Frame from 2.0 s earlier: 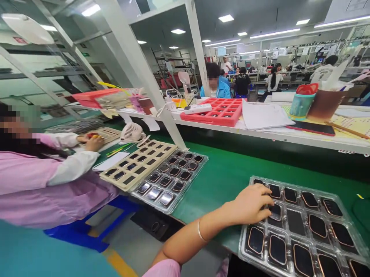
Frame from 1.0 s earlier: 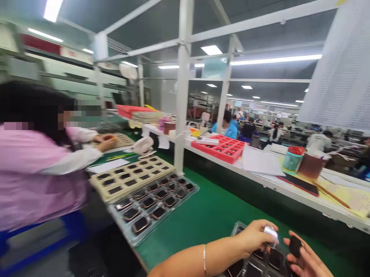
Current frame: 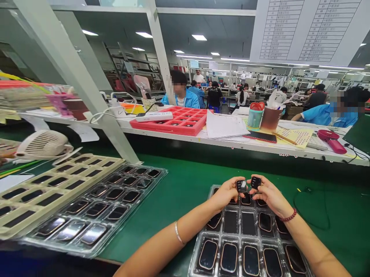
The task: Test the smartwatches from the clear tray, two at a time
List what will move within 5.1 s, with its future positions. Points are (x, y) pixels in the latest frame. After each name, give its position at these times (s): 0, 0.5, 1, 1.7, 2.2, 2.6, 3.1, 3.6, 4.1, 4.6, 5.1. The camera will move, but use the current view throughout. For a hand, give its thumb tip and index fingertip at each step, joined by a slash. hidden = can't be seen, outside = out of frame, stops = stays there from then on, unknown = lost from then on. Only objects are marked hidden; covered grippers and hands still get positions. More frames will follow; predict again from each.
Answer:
rose-gold smartwatch: (242, 186) (235, 184) (235, 183) (235, 187) (236, 188) (235, 187) (233, 188) (235, 188) (236, 182) (234, 187) (232, 188)
rose-gold smartwatch: (256, 182) (253, 189) (250, 188) (249, 190) (249, 191) (250, 189) (249, 189) (250, 190) (252, 184) (251, 190) (249, 192)
left hand: (240, 195)/(245, 179) (238, 181)/(241, 181) (238, 187)/(241, 178) (238, 187)/(241, 184) (238, 190)/(242, 186) (236, 191)/(240, 183) (234, 194)/(239, 184) (237, 183)/(240, 181) (237, 188)/(240, 176) (236, 188)/(240, 186) (235, 188)/(239, 186)
right hand: (255, 186)/(252, 177) (252, 184)/(247, 183) (249, 188)/(246, 182) (248, 188)/(244, 187) (247, 189)/(243, 188) (246, 193)/(244, 185) (247, 192)/(244, 185) (251, 185)/(245, 183) (248, 188)/(248, 178) (248, 188)/(244, 185) (246, 189)/(242, 187)

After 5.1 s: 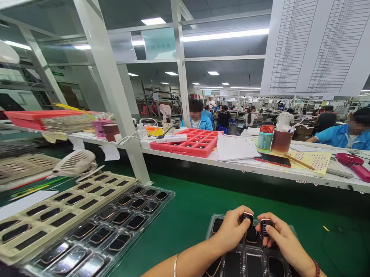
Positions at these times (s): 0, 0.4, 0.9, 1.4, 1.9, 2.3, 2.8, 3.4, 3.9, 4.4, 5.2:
left hand: (250, 221)/(255, 218) (250, 225)/(255, 220) (247, 225)/(254, 213) (249, 223)/(254, 210) (248, 225)/(253, 207) (249, 227)/(253, 205) (249, 223)/(253, 208) (247, 227)/(252, 205) (250, 229)/(254, 209) (253, 227)/(254, 217) (256, 219)/(255, 219)
right hand: (264, 223)/(259, 220) (265, 228)/(258, 222) (263, 227)/(258, 216) (263, 228)/(258, 216) (263, 229)/(258, 217) (264, 232)/(259, 214) (265, 228)/(258, 215) (267, 231)/(260, 210) (266, 230)/(260, 216) (264, 231)/(257, 222) (265, 225)/(263, 226)

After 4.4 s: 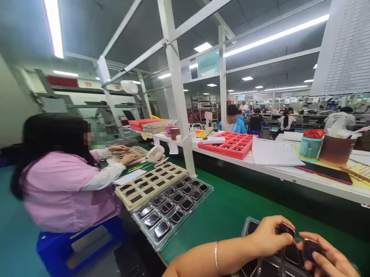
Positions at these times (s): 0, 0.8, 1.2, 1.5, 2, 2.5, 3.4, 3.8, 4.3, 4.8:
rose-gold smartwatch: (286, 231) (289, 230) (288, 228) (288, 226) (289, 228) (288, 228) (291, 227) (286, 224) (286, 223) (287, 215)
rose-gold smartwatch: (313, 250) (321, 248) (316, 245) (315, 240) (320, 245) (317, 245) (315, 239) (312, 238) (311, 238) (318, 230)
left hand: (295, 239)/(295, 229) (299, 231)/(297, 231) (297, 233)/(296, 231) (293, 237)/(295, 223) (297, 236)/(297, 227) (291, 239)/(297, 227) (293, 243)/(298, 219) (290, 236)/(294, 219) (289, 240)/(292, 213) (283, 209)/(295, 218)
right hand: (309, 249)/(299, 235) (312, 242)/(308, 242) (315, 240)/(305, 234) (312, 248)/(305, 229) (312, 242)/(307, 235) (310, 246)/(305, 235) (314, 254)/(305, 228) (311, 249)/(303, 226) (308, 252)/(303, 219) (324, 230)/(305, 227)

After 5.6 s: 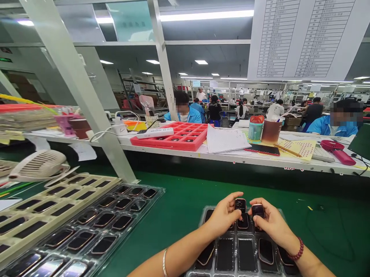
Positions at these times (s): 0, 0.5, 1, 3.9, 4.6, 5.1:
rose-gold smartwatch: (258, 211) (259, 212) (258, 210) (262, 225) (263, 220) (264, 217)
left hand: (241, 214)/(243, 196) (243, 217)/(246, 203) (241, 219)/(246, 203) (244, 215)/(243, 204) unknown
right hand: (252, 217)/(250, 206) (253, 216)/(251, 207) (256, 217)/(251, 205) (270, 224)/(252, 211) unknown

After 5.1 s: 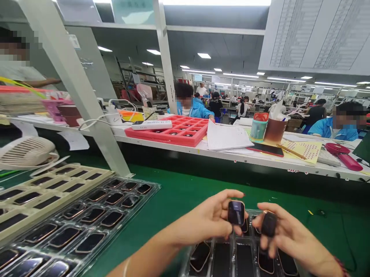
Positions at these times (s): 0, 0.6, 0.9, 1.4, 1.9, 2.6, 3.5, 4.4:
rose-gold smartwatch: (236, 212) (237, 209) (236, 209) (241, 209) (241, 212) (241, 211) (229, 229) (222, 261)
rose-gold smartwatch: (269, 225) (258, 215) (256, 216) (255, 213) (253, 216) (252, 216) (257, 228) (245, 260)
rose-gold smartwatch: (265, 260) (265, 260) (265, 260) (265, 260) (265, 260) (265, 260) (265, 260) (267, 231)
left hand: (232, 245)/(239, 203) (242, 218)/(245, 205) (242, 218)/(244, 204) (244, 212)/(244, 195) (243, 220)/(244, 200) (244, 214)/(243, 201) (234, 237)/(237, 236) (270, 239)/(270, 230)
right hand: (272, 243)/(260, 212) (254, 219)/(250, 207) (255, 223)/(249, 205) (258, 217)/(251, 205) (257, 220)/(249, 208) (253, 223)/(249, 207) (251, 235)/(249, 234) (291, 272)/(295, 269)

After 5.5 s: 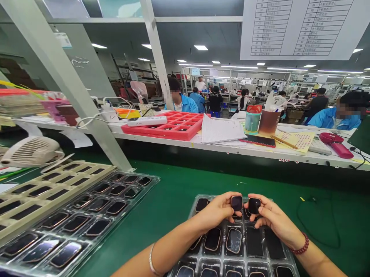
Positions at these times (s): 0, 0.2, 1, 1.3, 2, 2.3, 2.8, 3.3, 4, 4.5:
rose-gold smartwatch: (236, 203) (238, 203) (235, 206) (235, 207) (236, 208) (236, 208) (234, 204) (235, 212) (236, 207) (235, 209)
rose-gold smartwatch: (254, 205) (255, 207) (255, 209) (255, 210) (255, 210) (256, 210) (255, 212) stops
left hand: (237, 215)/(243, 198) (237, 215)/(244, 199) (241, 209)/(243, 203) (239, 209)/(242, 203) (240, 211)/(243, 206) (240, 208)/(243, 205) (235, 213)/(241, 198) (239, 203)/(243, 204) (239, 218)/(243, 199) (238, 211)/(242, 206)
right hand: (256, 207)/(249, 197) (254, 211)/(248, 198) (252, 208)/(247, 205) (252, 209)/(247, 206) (251, 210)/(246, 206) (251, 210)/(247, 207) (250, 218)/(246, 209) (253, 209)/(244, 208) (251, 217)/(247, 201) (251, 212)/(246, 207)

